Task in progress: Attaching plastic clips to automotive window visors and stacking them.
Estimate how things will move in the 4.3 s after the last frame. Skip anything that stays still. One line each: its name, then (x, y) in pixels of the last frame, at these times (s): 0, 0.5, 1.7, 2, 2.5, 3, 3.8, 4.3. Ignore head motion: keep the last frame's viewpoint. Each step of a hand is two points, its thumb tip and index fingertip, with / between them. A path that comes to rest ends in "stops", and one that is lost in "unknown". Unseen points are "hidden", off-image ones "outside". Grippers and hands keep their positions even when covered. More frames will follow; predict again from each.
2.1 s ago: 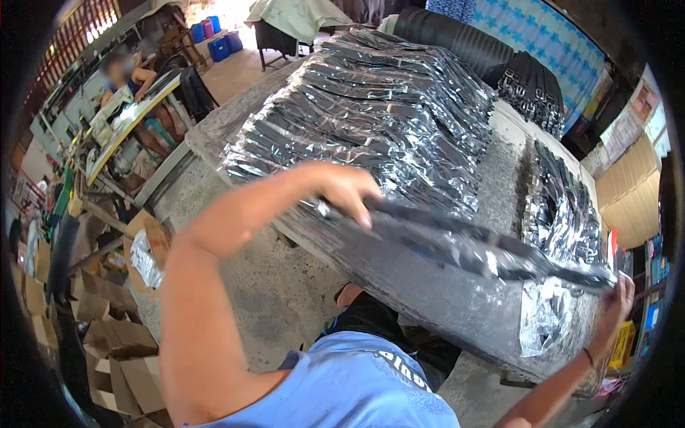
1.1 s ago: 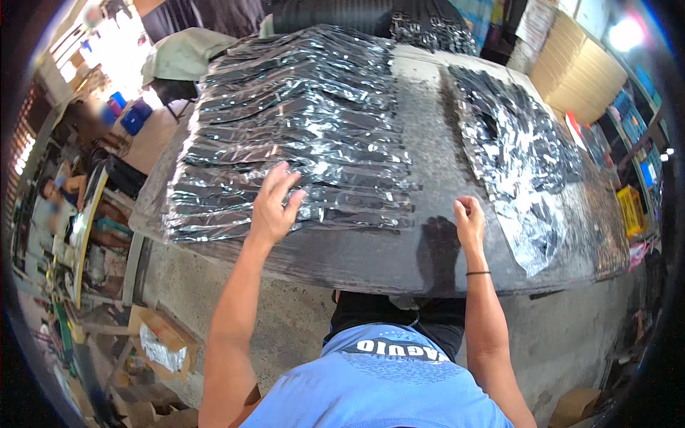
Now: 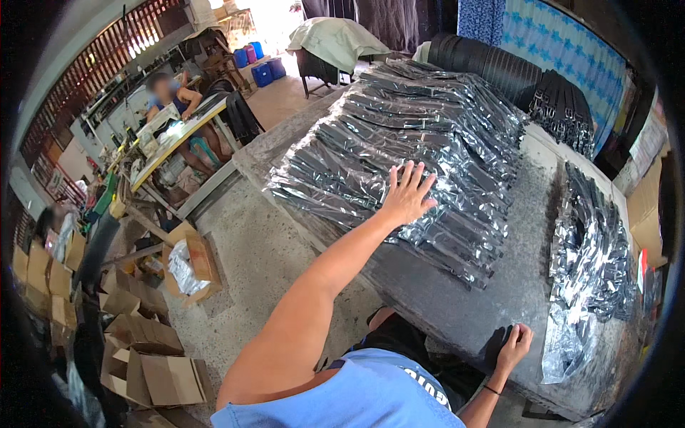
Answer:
black strip in clear plastic sleeve: hidden hidden hidden hidden hidden hidden (586, 229) (538, 296)
black plastic hanger clip: hidden hidden hidden hidden (550, 371) (551, 364) (548, 367) (556, 385)
left hand: (434, 201)/(433, 175) (508, 410)/outside (475, 331)/(469, 329) (476, 331)/(470, 329) (533, 304)/(529, 299) (586, 277)/(591, 276) (592, 215)/(593, 211) (537, 281)/(535, 279)
right hand: (518, 327)/(518, 327) (514, 325)/(523, 320) (549, 340)/(568, 333) (552, 347)/(558, 338) (546, 374)/(552, 371) (542, 373)/(548, 371) (541, 373)/(546, 371) (552, 383)/(560, 380)

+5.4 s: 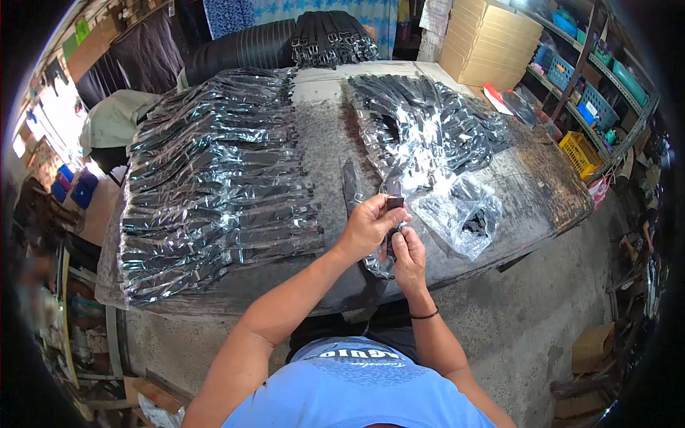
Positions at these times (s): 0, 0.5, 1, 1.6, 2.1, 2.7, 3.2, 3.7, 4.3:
black strip in clear plastic sleeve: (379, 248) (388, 263) (390, 269) (390, 265) (371, 246) (369, 263) (370, 265) (378, 273) (375, 290)
black plastic hanger clip: hidden hidden (414, 201) (429, 179) (434, 214) (447, 227) (416, 242) (422, 246) (414, 238)
left hand: (402, 210)/(402, 207) (399, 239)/(397, 234) (404, 256)/(402, 246) (425, 225)/(428, 197) (326, 178)/(339, 178) (398, 236)/(405, 230) (400, 241)/(407, 229) (410, 253)/(414, 246) (392, 266)/(401, 252)
right hand: (398, 232)/(389, 237) (419, 235)/(412, 228) (418, 208)/(418, 212) (429, 195)/(426, 199) (446, 226)/(439, 220) (428, 230)/(430, 225) (409, 241)/(415, 235) (438, 234)/(432, 231) (413, 237)/(418, 247)

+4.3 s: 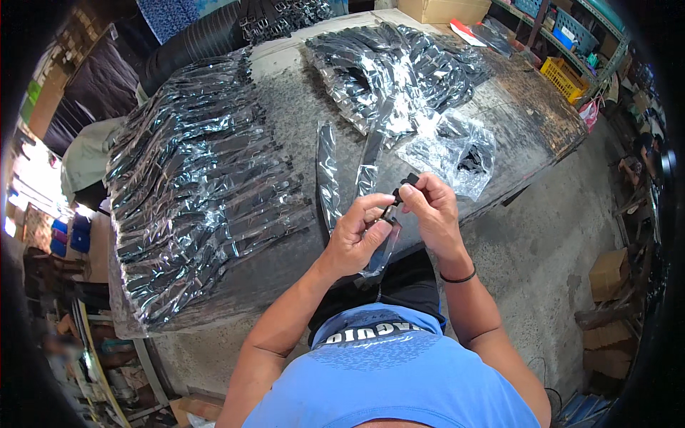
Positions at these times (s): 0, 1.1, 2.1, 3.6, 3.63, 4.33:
black strip in clear plastic sleeve: (375, 255) (367, 256) (361, 248) (358, 233) (358, 232) (367, 252)
black plastic hanger clip: (405, 189) (398, 213) (399, 194) (405, 199) (407, 197) (388, 184)
left hand: (387, 225)/(393, 207) (384, 221)/(384, 221) (393, 223)/(381, 198) (388, 224)/(380, 200) (390, 225)/(382, 197) (387, 204)/(394, 203)
right hand: (402, 188)/(410, 198) (392, 213)/(403, 217) (401, 182)/(410, 202) (403, 198)/(414, 206) (404, 195)/(415, 203) (383, 177)/(399, 187)

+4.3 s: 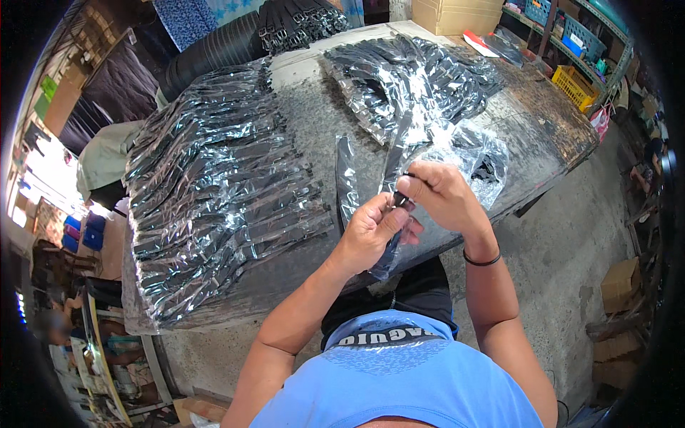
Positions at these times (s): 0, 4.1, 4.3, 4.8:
black strip in clear plastic sleeve: (383, 255) (256, 206) (191, 206) (222, 214)
left hand: (403, 208)/(410, 209) (174, 259)/(172, 252) (105, 229)/(94, 221) (202, 204)/(191, 193)
right hand: (400, 183)/(415, 192) (436, 90)/(433, 79) (312, 129)/(317, 123) (304, 158)/(308, 156)

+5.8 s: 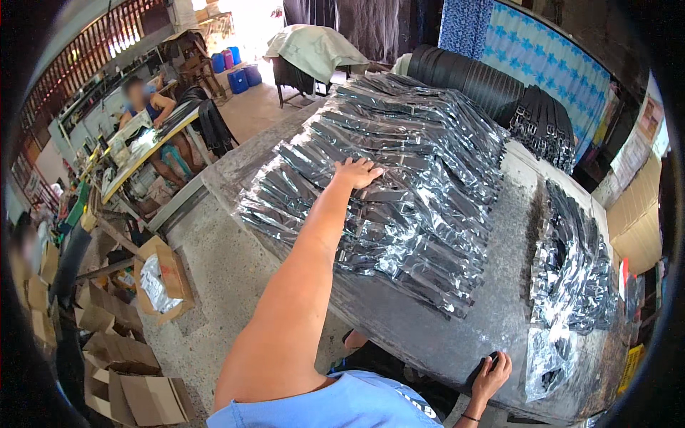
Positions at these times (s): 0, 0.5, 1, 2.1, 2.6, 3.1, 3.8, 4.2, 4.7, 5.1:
black strip in clear plastic sleeve: hidden hidden hidden hidden hidden (564, 271) (519, 336) (526, 329) (510, 344) (511, 349)
black plastic hanger clip: hidden hidden hidden hidden hidden (540, 377) (530, 422) (512, 369) (511, 363) (516, 363)
left hand: (384, 170)/(375, 161) (459, 317)/(452, 315) unknown
right hand: (491, 360)/(501, 354) (486, 356)/(496, 351) (515, 379)/(520, 374) (540, 384)/(543, 381) (536, 384)/(540, 379) (536, 382)/(539, 377) (538, 414)/(532, 411) (512, 352)/(518, 339) (506, 347)/(498, 349) (510, 349)/(501, 352)

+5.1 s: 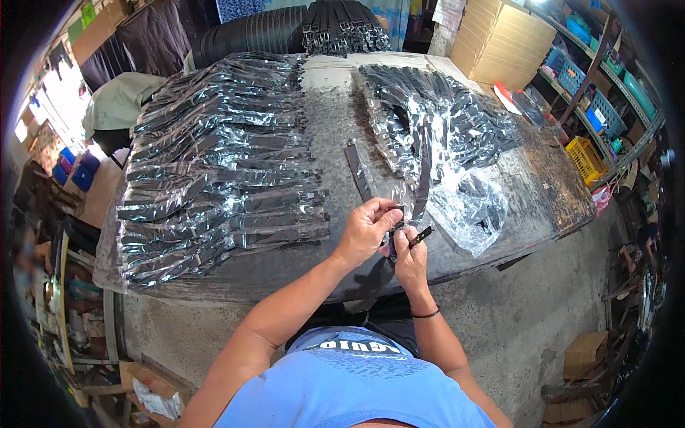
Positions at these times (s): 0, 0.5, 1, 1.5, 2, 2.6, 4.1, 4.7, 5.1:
black strip in clear plastic sleeve: (398, 230) (391, 231) (400, 239) (407, 238) (404, 243) (402, 246) (398, 234) (395, 248) (402, 242)
black plastic hanger clip: (418, 238) (410, 243) (445, 191) (452, 186) (480, 197) (458, 199) (438, 223) (425, 238) (431, 222)
left hand: (396, 211)/(397, 207) (388, 226)/(392, 227) (401, 242)/(400, 239) (421, 215)/(426, 203) (417, 214)/(422, 211) (420, 220)/(423, 215) (422, 228)/(428, 219) (422, 243)/(425, 238) (414, 251)/(419, 239)
right hand: (398, 231)/(392, 239) (398, 236)/(394, 241) (425, 194)/(419, 206) (431, 192)/(422, 203) (464, 188)/(444, 185) (453, 200)/(448, 198) (433, 227)/(438, 220) (441, 223)/(432, 231) (430, 220)/(429, 232)

